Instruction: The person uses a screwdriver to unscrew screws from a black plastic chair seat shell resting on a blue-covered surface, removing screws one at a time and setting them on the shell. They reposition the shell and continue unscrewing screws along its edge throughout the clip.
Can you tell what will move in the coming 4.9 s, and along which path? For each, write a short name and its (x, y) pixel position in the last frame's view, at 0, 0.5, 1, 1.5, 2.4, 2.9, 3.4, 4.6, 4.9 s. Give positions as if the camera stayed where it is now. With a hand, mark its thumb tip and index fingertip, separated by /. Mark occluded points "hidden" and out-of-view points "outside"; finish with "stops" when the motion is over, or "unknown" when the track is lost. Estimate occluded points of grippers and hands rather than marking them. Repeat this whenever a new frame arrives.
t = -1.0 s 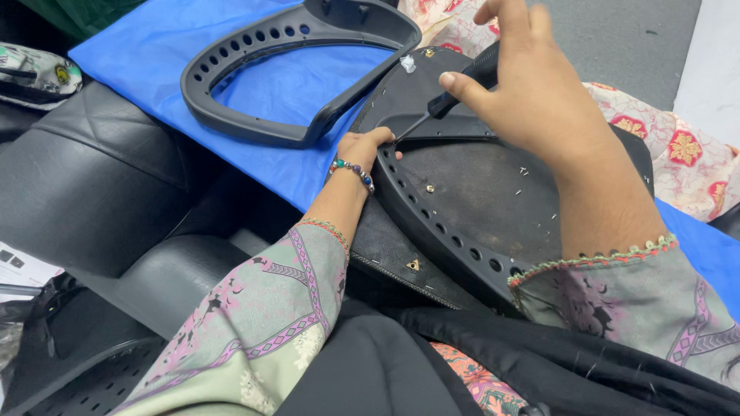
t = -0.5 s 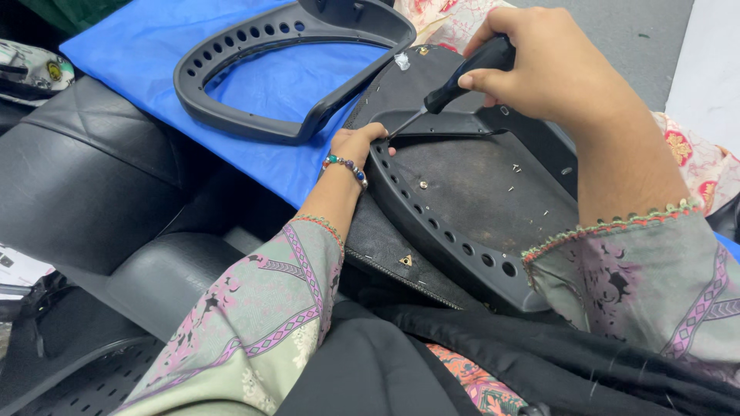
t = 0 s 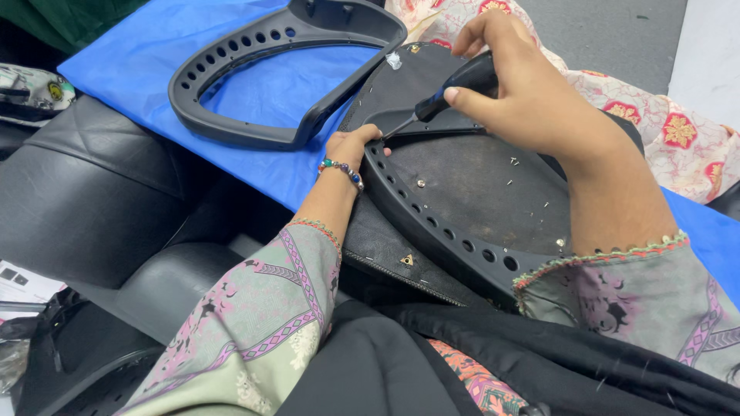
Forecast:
black-handled screwdriver: (442, 101) (441, 95) (443, 101) (443, 103) (442, 127) (552, 157) (520, 194) (531, 187) (529, 192)
left hand: (379, 131)/(378, 139) (373, 111)/(377, 138) (373, 114)/(371, 134) (371, 113)/(375, 133) (371, 122)/(371, 135) (381, 135)/(376, 141) (385, 145)/(361, 146) (378, 148)/(344, 120) (440, 150)/(424, 140)
right hand: (453, 99)/(465, 51) (480, 83)/(464, 53) (466, 75)/(504, 67) (471, 101)/(469, 66) (462, 100)/(492, 112) (607, 181)/(585, 190) (562, 209)/(556, 204) (565, 211)/(567, 203) (558, 223)/(568, 205)

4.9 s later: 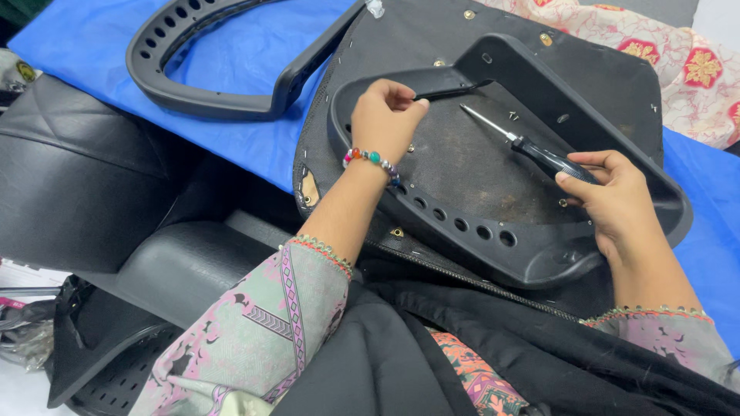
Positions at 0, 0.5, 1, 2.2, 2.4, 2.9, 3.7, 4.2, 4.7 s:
black-handled screwdriver: (526, 147) (525, 153) (528, 167) stops
black plastic armrest frame with holes: (439, 222) (444, 226) (448, 228) (449, 233) (430, 221) (423, 223) (408, 225) (406, 229) (402, 230)
small metal screw: hidden hidden hidden hidden (411, 86) (413, 91) (416, 99) (406, 101) (397, 107)
left hand: (422, 108)/(405, 96) (377, 66)/(395, 89) (372, 73)/(401, 89) (373, 83)/(415, 100) (374, 83)/(418, 100) (377, 86)/(414, 107) (407, 97)/(412, 106) (385, 89)/(402, 109) (384, 93)/(399, 111)
right hand: (559, 179)/(570, 158) (554, 199)/(573, 171) (544, 135)/(544, 129) (468, 78)/(477, 78) (416, 67)/(417, 61) (412, 83)/(413, 84) (419, 89)/(419, 90) (408, 89)/(412, 92) (400, 100)/(408, 102)

